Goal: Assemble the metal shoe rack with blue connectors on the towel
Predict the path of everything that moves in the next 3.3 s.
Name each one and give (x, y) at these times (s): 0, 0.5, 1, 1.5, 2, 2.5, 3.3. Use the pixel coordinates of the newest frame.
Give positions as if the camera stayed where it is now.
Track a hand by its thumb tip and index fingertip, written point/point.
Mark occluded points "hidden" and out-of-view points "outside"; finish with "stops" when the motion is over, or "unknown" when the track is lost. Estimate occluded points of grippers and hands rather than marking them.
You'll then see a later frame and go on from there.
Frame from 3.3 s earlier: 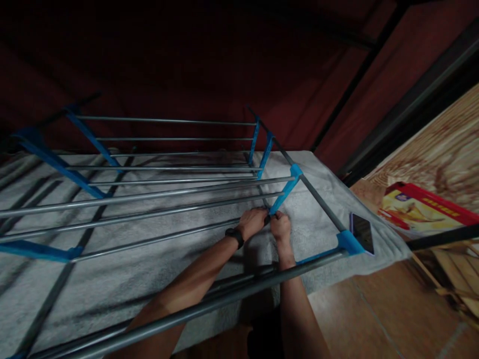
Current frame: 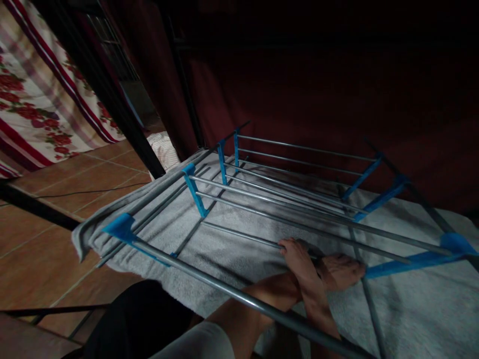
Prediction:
metal shoe rack with blue connectors: hidden (284, 209) (284, 209) (284, 209) (288, 209) (293, 210) (293, 211)
right hand: (285, 251)/(278, 246) (285, 248)/(278, 243) (285, 245)/(279, 241) (277, 242)/(275, 240) (264, 240)/(259, 234) (252, 237)/(246, 232) (246, 234)/(243, 233)

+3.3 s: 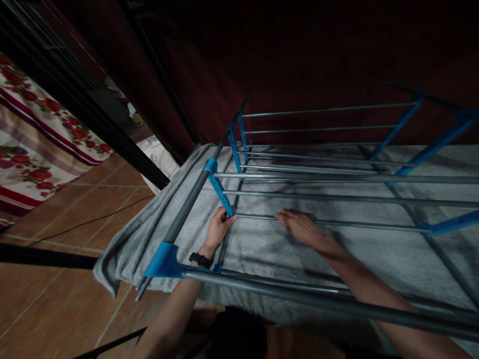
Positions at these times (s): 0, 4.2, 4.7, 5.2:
silver metal rod: (316, 222) (310, 216) (305, 215) (303, 216)
metal shoe rack with blue connectors: (322, 184) (325, 175) stops
left hand: (237, 217)/(235, 213) (389, 233)/(395, 226) (385, 226)/(400, 223) (393, 227)/(410, 222)

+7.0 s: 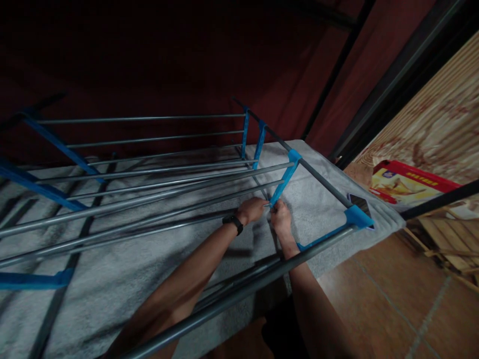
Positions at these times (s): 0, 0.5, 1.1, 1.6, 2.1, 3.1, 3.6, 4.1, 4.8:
silver metal rod: (187, 222) (186, 229) (184, 230) (183, 231) (176, 228) (190, 242) (192, 238) (192, 239) (194, 233)
metal shoe rack with blue connectors: (187, 187) (187, 189) (186, 190) (185, 190) (187, 193) (186, 199) stops
left hand: (263, 210)/(270, 206) (263, 210)/(269, 206) (262, 209)/(268, 206) (262, 210)/(268, 206) (259, 212)/(265, 208) (272, 223)/(277, 213) (269, 221)/(274, 213) (267, 219)/(272, 210) (265, 219)/(271, 211)

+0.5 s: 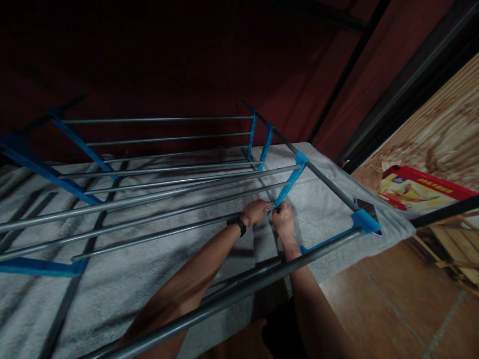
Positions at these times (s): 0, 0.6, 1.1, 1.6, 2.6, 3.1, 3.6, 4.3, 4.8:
silver metal rod: (192, 226) (190, 227) (189, 228) (183, 225) (196, 238) (197, 234) stops
metal shoe rack with blue connectors: (195, 187) (194, 188) (192, 188) (194, 191) (194, 196) stops
left hand: (267, 211)/(273, 206) (267, 210)/(273, 207) (266, 211)/(272, 207) (264, 212)/(269, 209) (276, 224)/(282, 214) (274, 221)/(278, 214) (271, 219)/(276, 211) stops

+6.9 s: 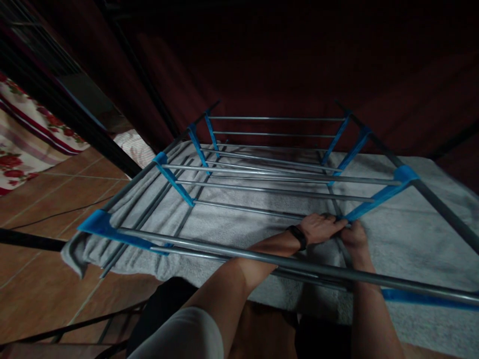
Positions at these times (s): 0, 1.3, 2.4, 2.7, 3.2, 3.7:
metal shoe rack with blue connectors: (267, 183) (267, 183) (266, 183) (267, 183) (265, 182) (258, 180)
left hand: (334, 229)/(346, 225) (333, 230)/(346, 225) (334, 231)/(346, 224) (335, 230)/(346, 225) (333, 230)/(343, 225) (325, 223)/(337, 218)

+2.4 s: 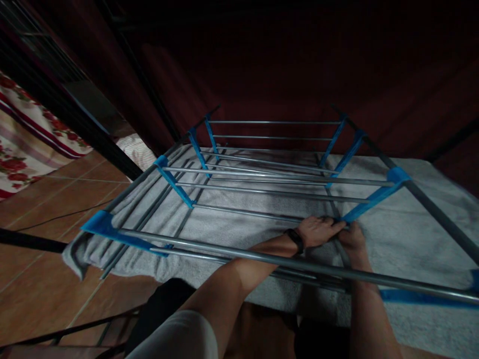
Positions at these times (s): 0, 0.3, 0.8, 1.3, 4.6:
silver metal rod: (262, 214) (262, 214) (263, 214) (255, 210) (250, 210)
metal shoe rack with blue connectors: (266, 185) (266, 185) (264, 185) (257, 182) (252, 183)
left hand: (332, 232)/(344, 226) (333, 232)/(344, 226) (331, 232)/(341, 226) (323, 224)/(335, 219) (320, 224)/(324, 226)
right hand: (341, 228)/(340, 225) (340, 228)/(340, 225) (338, 229)/(337, 226) (336, 226)/(337, 226) (327, 223)/(332, 221)

